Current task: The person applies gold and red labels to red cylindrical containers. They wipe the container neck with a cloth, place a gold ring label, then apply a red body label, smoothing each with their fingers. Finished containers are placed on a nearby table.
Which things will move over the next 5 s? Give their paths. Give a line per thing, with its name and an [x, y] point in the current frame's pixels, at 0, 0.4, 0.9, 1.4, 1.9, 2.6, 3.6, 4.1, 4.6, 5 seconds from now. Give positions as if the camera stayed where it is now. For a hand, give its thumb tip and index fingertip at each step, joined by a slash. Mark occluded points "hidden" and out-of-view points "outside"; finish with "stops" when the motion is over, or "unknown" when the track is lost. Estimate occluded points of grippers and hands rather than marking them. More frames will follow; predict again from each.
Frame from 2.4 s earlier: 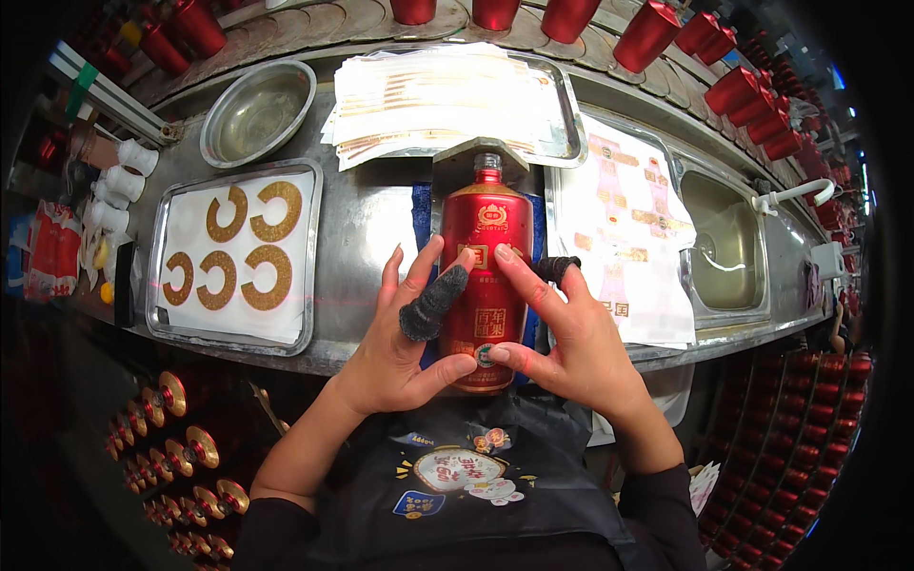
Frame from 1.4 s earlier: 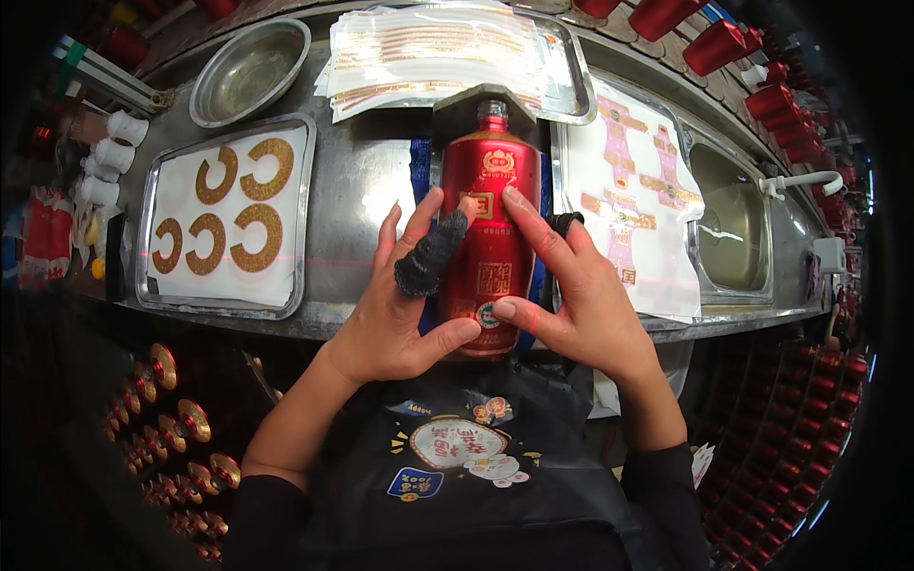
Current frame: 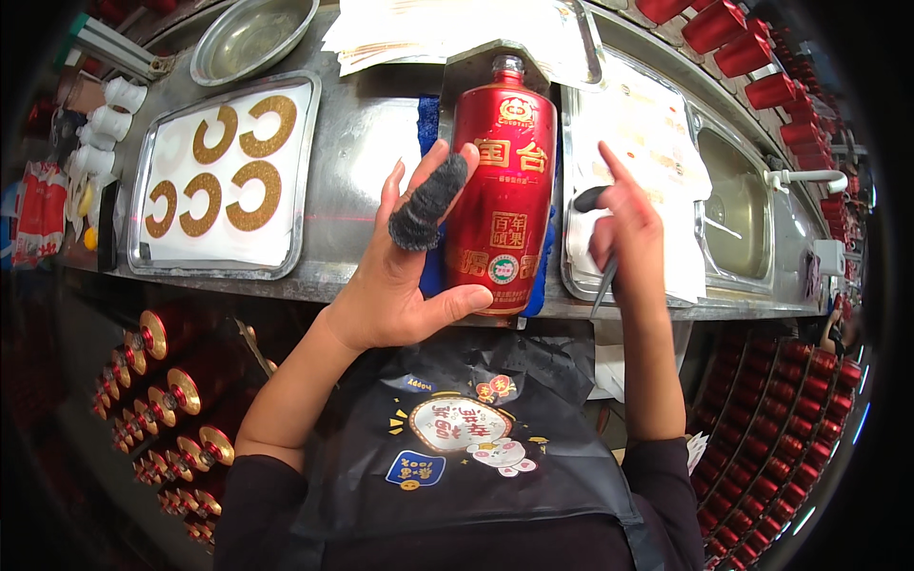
dark blue scraper: [604, 283] [531, 280] [545, 226] [558, 161] [484, 315] [549, 275] [569, 275] [582, 299] [463, 320] [567, 126]
left hand: [490, 301]/[469, 166] [490, 305]/[479, 167] [491, 305]/[450, 146] [491, 299]/[448, 146] [456, 283]/[412, 143] [488, 307]/[447, 163] [485, 296]/[463, 243] [485, 283]/[449, 206] [487, 286]/[461, 216] [478, 287]/[443, 212]
right hand: [603, 201]/[592, 152] [550, 290]/[551, 257] [501, 158]/[473, 112] [568, 149]/[586, 111] [485, 324]/[474, 328] [548, 259]/[559, 254] [561, 267]/[581, 265] [534, 301]/[560, 280] [511, 316]/[485, 296] [557, 166]/[565, 151]

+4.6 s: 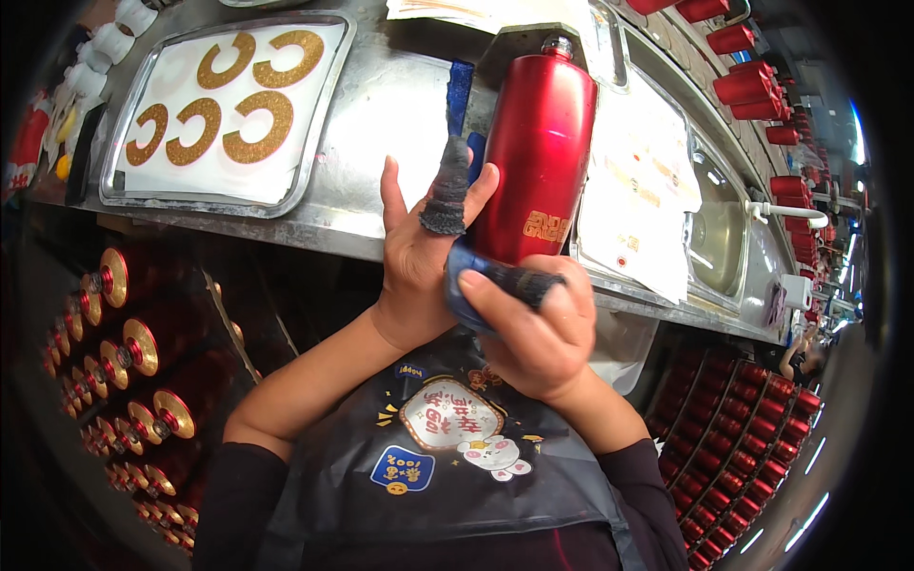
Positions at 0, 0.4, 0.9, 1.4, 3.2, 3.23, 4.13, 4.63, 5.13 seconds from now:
red bottle with gold labels: [534, 157] [525, 164] [523, 163] [507, 165] [376, 356] [345, 396] outside outside outside
dark blue scraper: [478, 285] [609, 112] [569, 161] [592, 136] hidden hidden hidden hidden hidden
left hand: [503, 255]/[497, 175] [489, 256]/[473, 170] [498, 275]/[478, 155] [488, 293]/[462, 156] [250, 387]/[217, 357] [233, 448]/[199, 421] outside outside outside
right hand: [523, 288]/[511, 259] [593, 147]/[604, 134] [587, 152]/[598, 144] [566, 199]/[577, 178] [478, 360]/[424, 334] [461, 346]/[386, 336] [363, 239]/[291, 196] [372, 236]/[309, 199] [429, 286]/[385, 221]

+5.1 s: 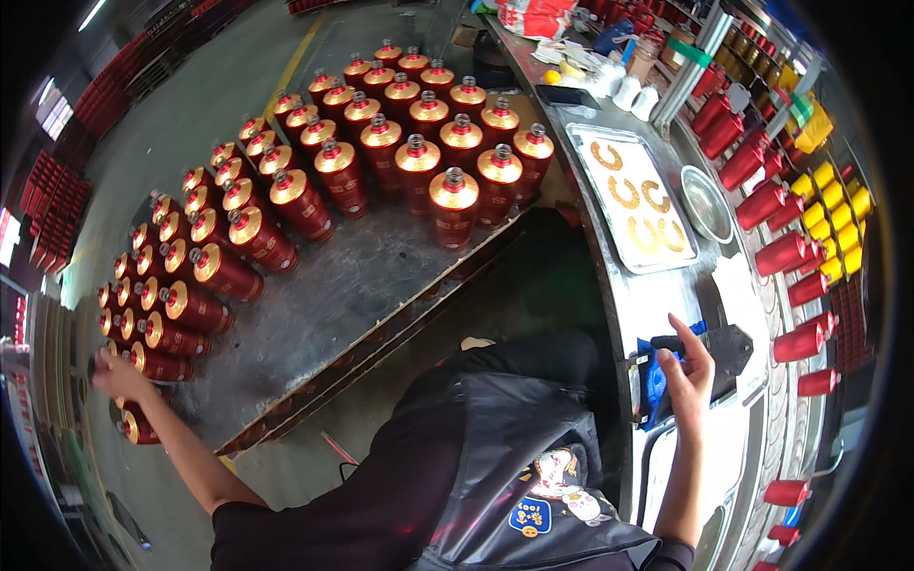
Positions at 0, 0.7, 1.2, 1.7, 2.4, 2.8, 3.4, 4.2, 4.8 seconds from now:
dark blue scraper: hidden [658, 507] [705, 461] [722, 448] [725, 429] [722, 427] [712, 435] [705, 403] [471, 185]
red bottle with gold shoulder: [453, 208] [453, 208] [453, 208] [439, 187] stops
left hand: [104, 349]/[104, 356] [739, 330]/[741, 321] [456, 181]/[432, 142] [442, 189]/[432, 168] [440, 198]/[435, 173] [443, 188]/[439, 172] [440, 192]/[428, 165] [441, 198]/[432, 170] [441, 208]/[437, 173]
right hand: [662, 354]/[671, 319] [686, 510]/[683, 485] [727, 457]/[724, 434] [744, 442]/[738, 418] [751, 421]/[740, 396] [749, 420]/[739, 396] [746, 424]/[736, 400] [741, 375]/[726, 380] [456, 225]/[456, 194]

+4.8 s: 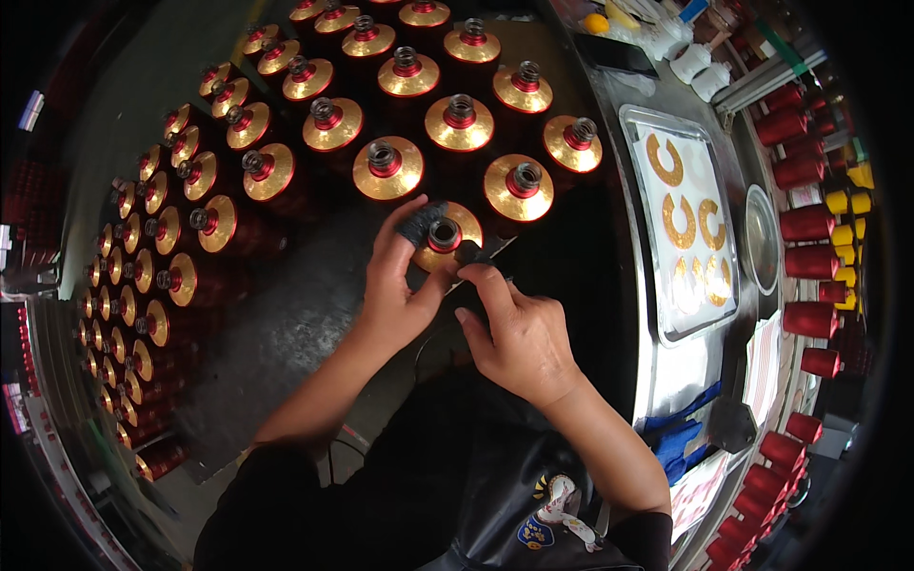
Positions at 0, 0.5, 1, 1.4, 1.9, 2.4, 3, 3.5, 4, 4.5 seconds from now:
dark blue scraper: [494, 251] [496, 262] [494, 280] [498, 273] [468, 275] [485, 281] [656, 434] stops
left hand: [449, 267]/[440, 216] [453, 267]/[441, 215] [453, 267]/[443, 217] [452, 267]/[442, 217] [453, 265]/[441, 215] [445, 265]/[434, 215] [389, 175]/[374, 143] [381, 173]/[377, 141] [376, 174]/[379, 138] [386, 175]/[385, 140]
right hand: [472, 315]/[473, 276] [479, 292]/[467, 258] [476, 307]/[467, 275] [476, 305]/[469, 270] [469, 296]/[473, 254] [471, 316]/[465, 277] [640, 436]/[669, 414] [659, 438]/[687, 417] [657, 445]/[686, 424] [656, 435]/[686, 412]

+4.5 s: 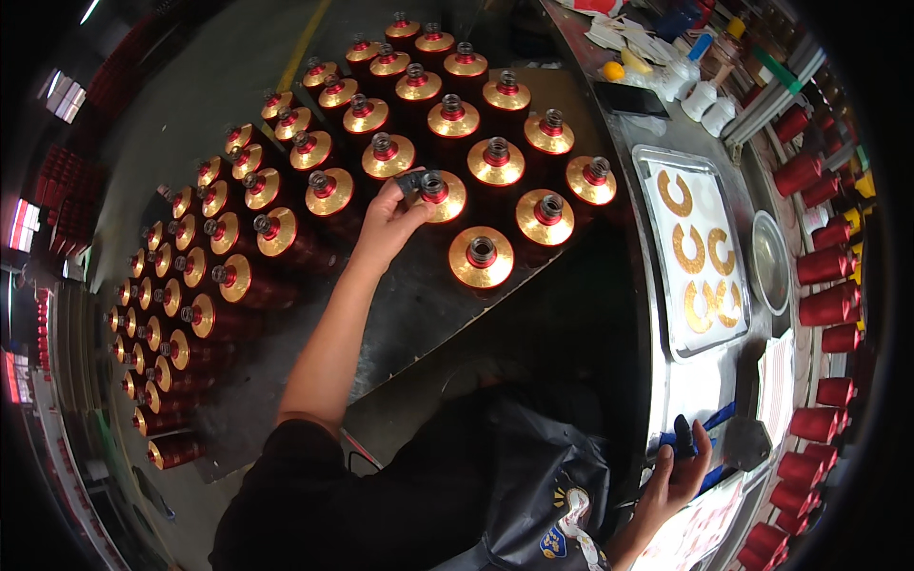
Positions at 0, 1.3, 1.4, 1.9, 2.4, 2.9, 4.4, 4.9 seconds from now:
dark blue scraper: [673, 443] [672, 442] [674, 443] [675, 445] [665, 472] [687, 513] [719, 453] hidden
plain red bottle: hidden hidden hidden hidden hidden [857, 335] [791, 397] [779, 417]
left hand: [430, 205]/[429, 175] [453, 203]/[442, 180] [452, 206]/[444, 183] [447, 205]/[445, 182] [432, 189]/[422, 173] [778, 305]/[786, 268] [795, 307]/[789, 309] [760, 421]/[764, 384]
right hand: [669, 445]/[698, 424] [669, 440]/[699, 417] [670, 441]/[699, 418] [670, 444]/[702, 419] [658, 473]/[689, 453] [686, 503]/[704, 490] [718, 443]/[735, 428] [728, 399]/[760, 397]

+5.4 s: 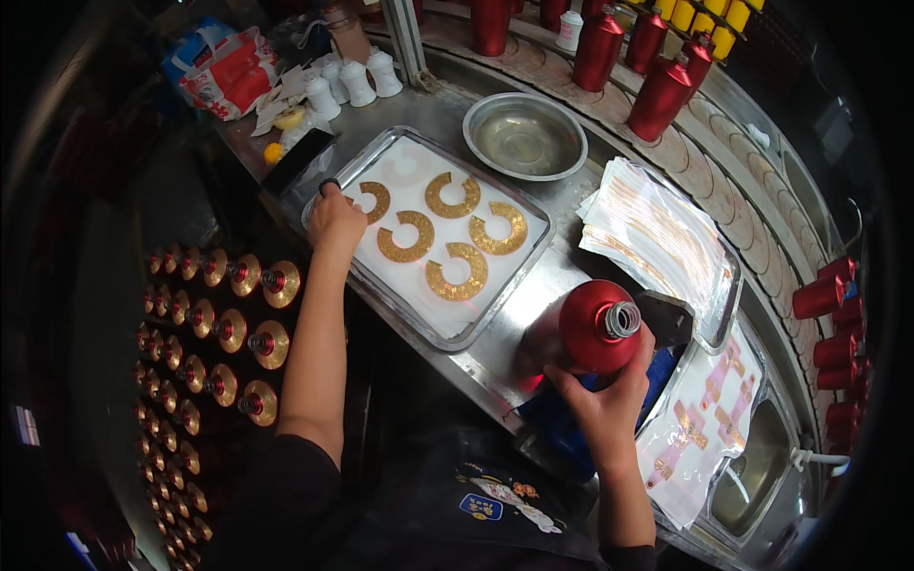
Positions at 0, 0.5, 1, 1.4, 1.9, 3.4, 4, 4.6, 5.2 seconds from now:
plain red bottle: [588, 331] [589, 329] [591, 327] [598, 322] [596, 323] [600, 311] stops
gold ring label: [368, 201] [374, 196] [398, 174] [385, 164] [410, 212] [599, 336] [601, 330] stops
left hand: [355, 201]/[340, 194] [356, 205]/[337, 187] [383, 186]/[362, 171] [353, 161]/[344, 160] [382, 179]/[362, 179] [563, 310]/[549, 265] [590, 324]/[592, 262] [590, 303]/[593, 258] [596, 318]/[595, 262]
right hand: [551, 370]/[622, 312] [553, 370]/[624, 310] [552, 366]/[623, 305] [548, 369]/[636, 296] [561, 357]/[632, 286] [639, 331]/[648, 301] [623, 325]/[636, 283] [615, 329]/[637, 287] [617, 328]/[634, 284]

